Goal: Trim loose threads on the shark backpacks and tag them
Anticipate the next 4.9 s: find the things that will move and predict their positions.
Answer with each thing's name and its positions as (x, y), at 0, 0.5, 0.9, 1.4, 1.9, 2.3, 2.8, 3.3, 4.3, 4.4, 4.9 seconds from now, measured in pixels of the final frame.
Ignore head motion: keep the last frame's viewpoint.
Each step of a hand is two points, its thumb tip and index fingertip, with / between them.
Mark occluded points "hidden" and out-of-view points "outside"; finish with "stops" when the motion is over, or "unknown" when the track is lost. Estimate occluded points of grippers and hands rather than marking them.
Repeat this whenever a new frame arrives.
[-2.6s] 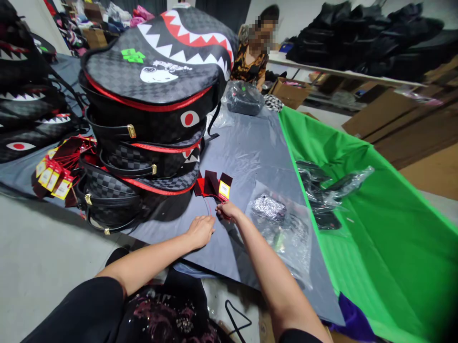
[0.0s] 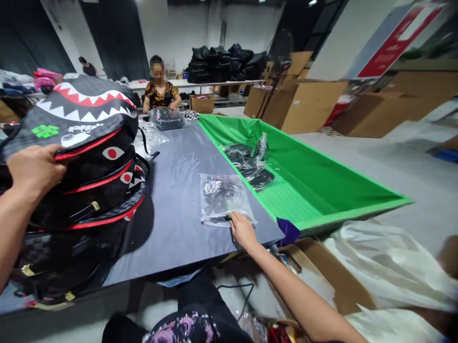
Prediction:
black checkered shark backpack: (77, 133) (119, 175) (151, 207) (188, 244) (194, 253) (181, 251) (180, 246) (179, 240) (178, 231) stops
green thread trimming pen: hidden hidden hidden (247, 226) (233, 257) (226, 265) (224, 264) (245, 244) (236, 239) (233, 237) (232, 232)
right hand: (233, 224)/(231, 218) (236, 210)/(236, 208) unknown

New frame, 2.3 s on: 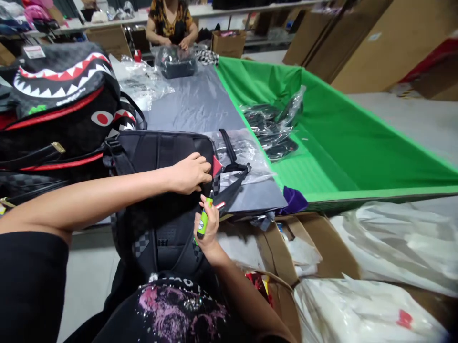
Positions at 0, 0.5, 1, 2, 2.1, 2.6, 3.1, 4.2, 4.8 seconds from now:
black checkered shark backpack: (165, 202) (164, 197) (161, 190) (162, 182) (161, 180) (162, 180) (166, 196) (157, 227) (158, 225)
green thread trimming pen: (205, 218) (206, 218) (231, 201) (222, 195) (219, 193) (219, 188) (214, 203) (158, 200) (158, 218)
left hand: (201, 189)/(204, 182) (206, 170)/(195, 164) (196, 186)/(194, 186) (193, 189)/(192, 187) (193, 190)/(192, 187) (195, 191)/(192, 188) (206, 172)/(193, 168) (140, 176)/(142, 158) (159, 188)/(168, 149)
right hand: (200, 214)/(205, 205) (203, 215)/(205, 205) (219, 191)/(219, 194) (208, 188)/(207, 193) (208, 187)/(206, 193) (205, 186)/(206, 192) (205, 193)/(204, 183) (151, 196)/(142, 191) (154, 212)/(145, 205)

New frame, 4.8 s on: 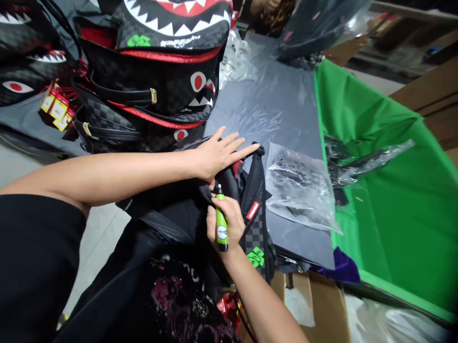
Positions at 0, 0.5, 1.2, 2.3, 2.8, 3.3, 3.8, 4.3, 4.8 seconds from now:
black checkered shark backpack: (200, 219) (198, 210) (200, 206) (203, 204) (203, 205) (197, 203) (193, 203) stops
green thread trimming pen: (221, 222) (239, 176) (236, 173) (224, 183) (224, 181) (223, 181) (222, 181) (224, 184) (225, 184)
left hand: (218, 184)/(257, 149) (222, 175)/(244, 149) (213, 171)/(236, 145) (207, 164)/(226, 139) (209, 164)/(225, 140) (212, 165)/(226, 140) stops
right hand: (214, 210)/(213, 201) (218, 178)/(242, 160) (223, 177)/(238, 160) (222, 184)/(214, 181) (220, 182)/(211, 177) (223, 183)/(210, 178) (218, 180)/(215, 177) stops

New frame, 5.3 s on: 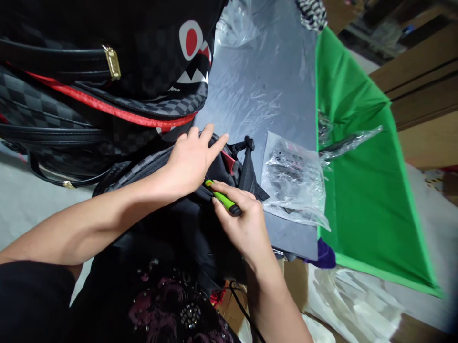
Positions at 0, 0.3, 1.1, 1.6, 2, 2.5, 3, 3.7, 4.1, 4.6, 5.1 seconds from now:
black checkered shark backpack: (182, 219) (187, 218) (193, 227) (196, 260) (189, 251) (188, 247) (191, 242) (194, 243) (189, 237) stops
green thread trimming pen: (223, 197) (227, 198) (215, 208) (162, 274) (148, 250) (156, 236) (135, 224) (141, 229) (134, 227) (135, 224) (135, 241)
left hand: (211, 170)/(228, 135) (210, 169)/(227, 135) (196, 181)/(220, 135) (137, 202)/(143, 147) (125, 213)/(123, 137) (119, 194)/(129, 144) (120, 196)/(120, 140) (114, 198)/(125, 144) (111, 197)/(122, 151) (120, 201)/(103, 143) (102, 206)/(98, 145)
right hand: (219, 200)/(211, 187) (220, 198)/(209, 185) (204, 214)/(202, 199) (154, 280)/(146, 261) (143, 254)/(134, 238) (151, 241)/(142, 225) (129, 231)/(123, 215) (135, 236)/(126, 217) (128, 233)/(118, 216) (131, 228)/(119, 210) (129, 243)/(117, 229)

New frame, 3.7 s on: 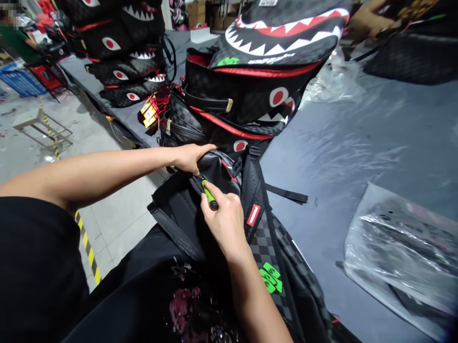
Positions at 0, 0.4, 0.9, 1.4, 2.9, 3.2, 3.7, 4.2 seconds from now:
black checkered shark backpack: (240, 238) (237, 229) (237, 230) (238, 231) (234, 218) (234, 223) (228, 230) (223, 229)
green thread trimming pen: (209, 194) (204, 192) (206, 191) (204, 198) (200, 191) (194, 185) (186, 193) (185, 193)
left hand: (197, 174)/(215, 147) (195, 173)/(211, 151) (200, 177)/(204, 143) (191, 174)/(201, 143) (192, 170)/(200, 145) (193, 170)/(201, 145) (184, 177)/(190, 154) (183, 178)/(189, 152)
right hand: (205, 196)/(203, 184) (200, 194)/(198, 182) (203, 192)/(201, 178) (201, 197)/(198, 186) (199, 192)/(195, 181) (194, 187)/(190, 177) (185, 194)/(182, 184) (185, 195)/(182, 184)

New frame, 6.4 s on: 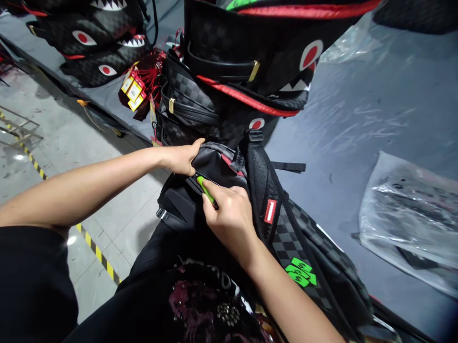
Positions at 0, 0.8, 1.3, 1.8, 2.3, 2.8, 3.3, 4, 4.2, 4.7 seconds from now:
right hand: (209, 195)/(203, 182) (204, 194)/(197, 180) (208, 194)/(202, 182) (208, 194)/(201, 182) (203, 194)/(196, 181) (208, 194)/(201, 181) (212, 197)/(205, 183) (207, 190)/(200, 181) (203, 190)/(194, 180) (207, 191)/(201, 181)

